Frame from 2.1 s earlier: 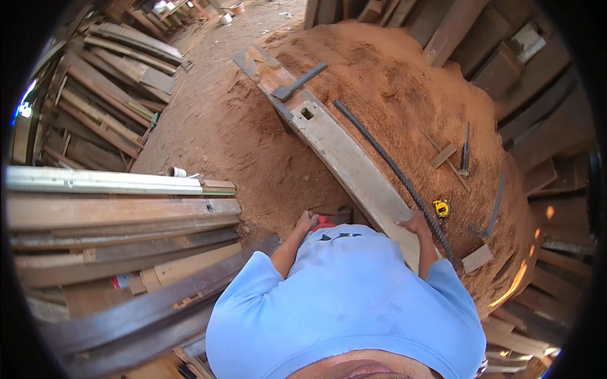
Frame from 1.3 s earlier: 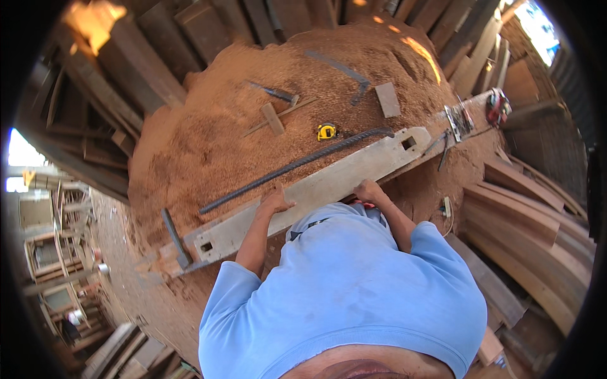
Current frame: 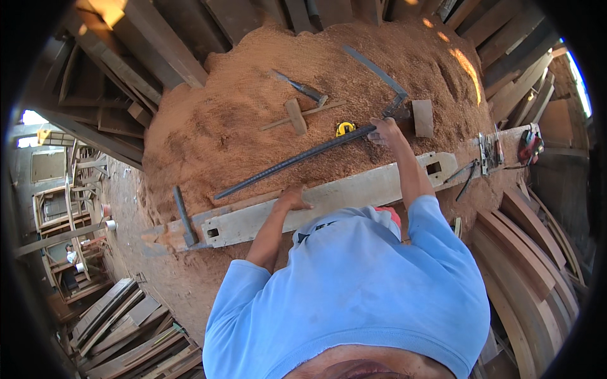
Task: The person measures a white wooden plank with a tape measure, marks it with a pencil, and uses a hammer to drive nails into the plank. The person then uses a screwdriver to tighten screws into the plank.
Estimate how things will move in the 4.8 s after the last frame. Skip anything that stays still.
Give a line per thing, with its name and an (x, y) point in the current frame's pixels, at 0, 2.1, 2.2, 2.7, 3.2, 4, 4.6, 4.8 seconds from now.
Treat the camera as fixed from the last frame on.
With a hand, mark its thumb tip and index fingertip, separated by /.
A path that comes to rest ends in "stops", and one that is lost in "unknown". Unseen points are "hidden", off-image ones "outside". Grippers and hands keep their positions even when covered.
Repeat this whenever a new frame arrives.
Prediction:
white painted wooden plank: (327, 201) (308, 208) (310, 209) (310, 215) (294, 197) (301, 188) (302, 179) (306, 179)
long dark steel crowbar: (302, 156) (294, 175) stops
left hand: (311, 209)/(303, 188) (285, 222)/(292, 221) (285, 219)/(290, 216) (290, 222)/(293, 219) (286, 203)/(289, 203) (266, 207)/(269, 211) (268, 195)/(277, 195) (269, 196)/(277, 195)
right hand: (371, 120)/(372, 125) (354, 203)/(357, 180) (354, 203)/(356, 177) (354, 211)/(356, 185) (340, 202)/(336, 178) (333, 188)/(334, 160) (326, 179)/(334, 150) (325, 178)/(334, 150)

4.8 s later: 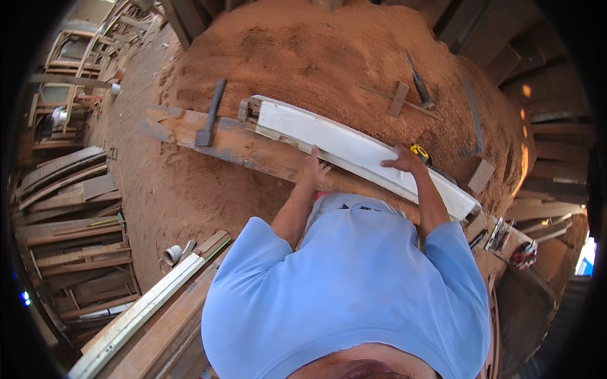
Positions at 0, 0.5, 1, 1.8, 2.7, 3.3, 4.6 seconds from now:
white painted wooden plank: (358, 154) (351, 147) (344, 149) (342, 173) (355, 174) (368, 180) (361, 175)
left hand: (313, 146)/(317, 150) (328, 145)/(296, 146) (309, 143)/(314, 153) (293, 176)/(310, 172) (280, 169)/(273, 167) (262, 167)/(257, 167) (273, 174)/(273, 174)
right hand: (381, 165)/(398, 147) (384, 166)/(394, 148) (386, 182)/(399, 158) (385, 192)/(392, 169) (393, 208)/(406, 187) (388, 200)/(401, 180) (410, 216)/(416, 215)

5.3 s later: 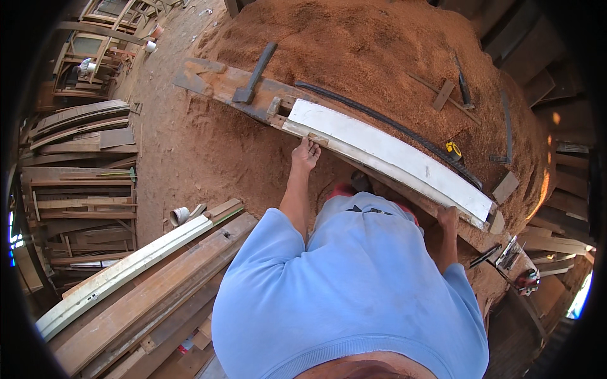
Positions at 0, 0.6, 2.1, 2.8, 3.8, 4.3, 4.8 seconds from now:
yellow tape measure: (453, 151) (453, 151) (434, 188) (447, 180) (461, 190) (489, 217) (488, 216)
left hand: (303, 137)/(307, 139) (305, 140)/(309, 142) (426, 183)/(425, 186) (405, 169)/(388, 159) (406, 188)/(394, 162) (400, 188)/(391, 161) (399, 187)/(390, 160)
right hand: (440, 207)/(445, 211) (445, 169)/(459, 164) (439, 198)/(435, 181) (445, 187)/(444, 178) (459, 197)/(458, 187) (485, 224)/(488, 214) (485, 223)/(488, 211)

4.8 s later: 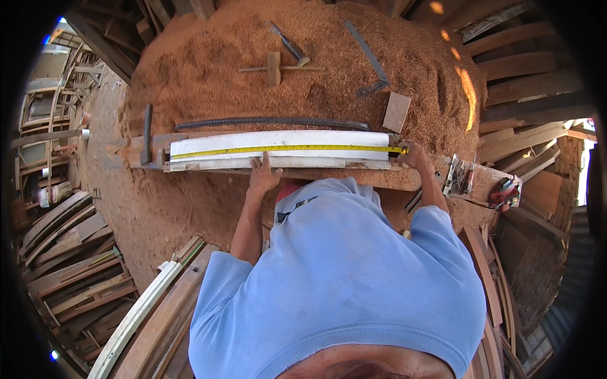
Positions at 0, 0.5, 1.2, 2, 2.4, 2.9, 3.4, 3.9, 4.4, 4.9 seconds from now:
yellow tape measure: (403, 150) (403, 150) (403, 149) (404, 149) (404, 149) (348, 154) (356, 116) stops
left hand: (281, 171)/(263, 152) (282, 170)/(263, 152) (283, 168)/(263, 152) (285, 168)/(265, 150) (285, 168)/(266, 151) (286, 169)/(270, 152) (285, 172)/(271, 153) (255, 164)/(247, 169) (249, 163)/(254, 173) (250, 166)/(253, 172)
right hand: (401, 159)/(400, 146) (401, 157)/(400, 144) (401, 158)/(401, 145) (403, 157)/(402, 146) (404, 157)/(403, 146) (351, 158)/(346, 150) (353, 116)/(356, 107) (348, 128)/(356, 125) (343, 165)/(354, 151) (346, 167)/(355, 154)

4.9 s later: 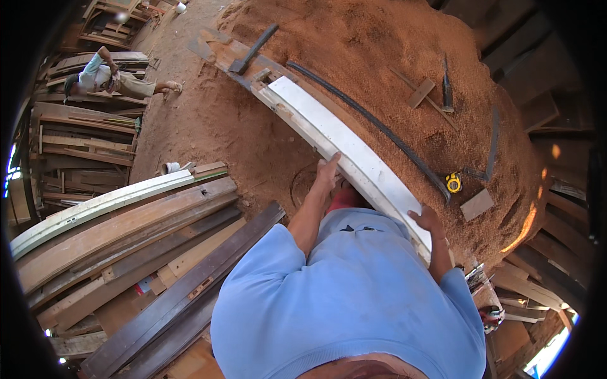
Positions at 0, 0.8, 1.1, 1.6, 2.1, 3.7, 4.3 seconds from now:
white painted wooden plank: (360, 161) (369, 153) (366, 149) (360, 152) (363, 161) (360, 163) (355, 161)
yellow tape measure: (453, 183) (453, 183) (453, 183) (462, 182) (500, 175) (500, 175) (482, 157)
left hand: (339, 152)/(334, 156) (333, 124)/(334, 131) (333, 123)/(336, 131) (327, 125)/(329, 133) (324, 125)/(327, 133) (320, 125)/(323, 135) (318, 126)/(322, 136)
right hand: (410, 213)/(421, 208) (404, 203)/(418, 192) (404, 204)/(417, 191) (442, 178)/(446, 177) (473, 188)/(475, 192) (465, 196)/(464, 197) (456, 159)/(461, 158)

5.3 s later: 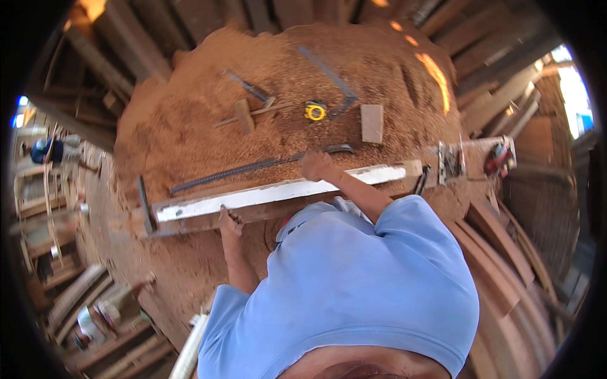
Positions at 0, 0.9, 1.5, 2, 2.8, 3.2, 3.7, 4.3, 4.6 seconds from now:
white painted wooden plank: (282, 192) (288, 180) (287, 187) (277, 191) (245, 199) (266, 192) (289, 192) (290, 203) (285, 211)
black metal pincers: (421, 180) (421, 180) (420, 178) (409, 141) (266, 175) (279, 158) (281, 163) stops
left hand: (220, 206)/(229, 213) (221, 199)/(227, 204) (307, 203)/(289, 186) (308, 203)/(293, 187) (225, 220)/(217, 212) (231, 204)/(226, 202) (222, 208)/(219, 208) (213, 214)/(211, 214) (209, 220)/(208, 221)
right hand: (304, 173)/(304, 161) (399, 179)/(414, 177) (407, 188)/(422, 184) (401, 163)/(407, 156) (288, 184)/(286, 177) (303, 163)/(302, 158) (418, 148)/(419, 153) (457, 170)/(462, 174) (461, 170)/(466, 172)

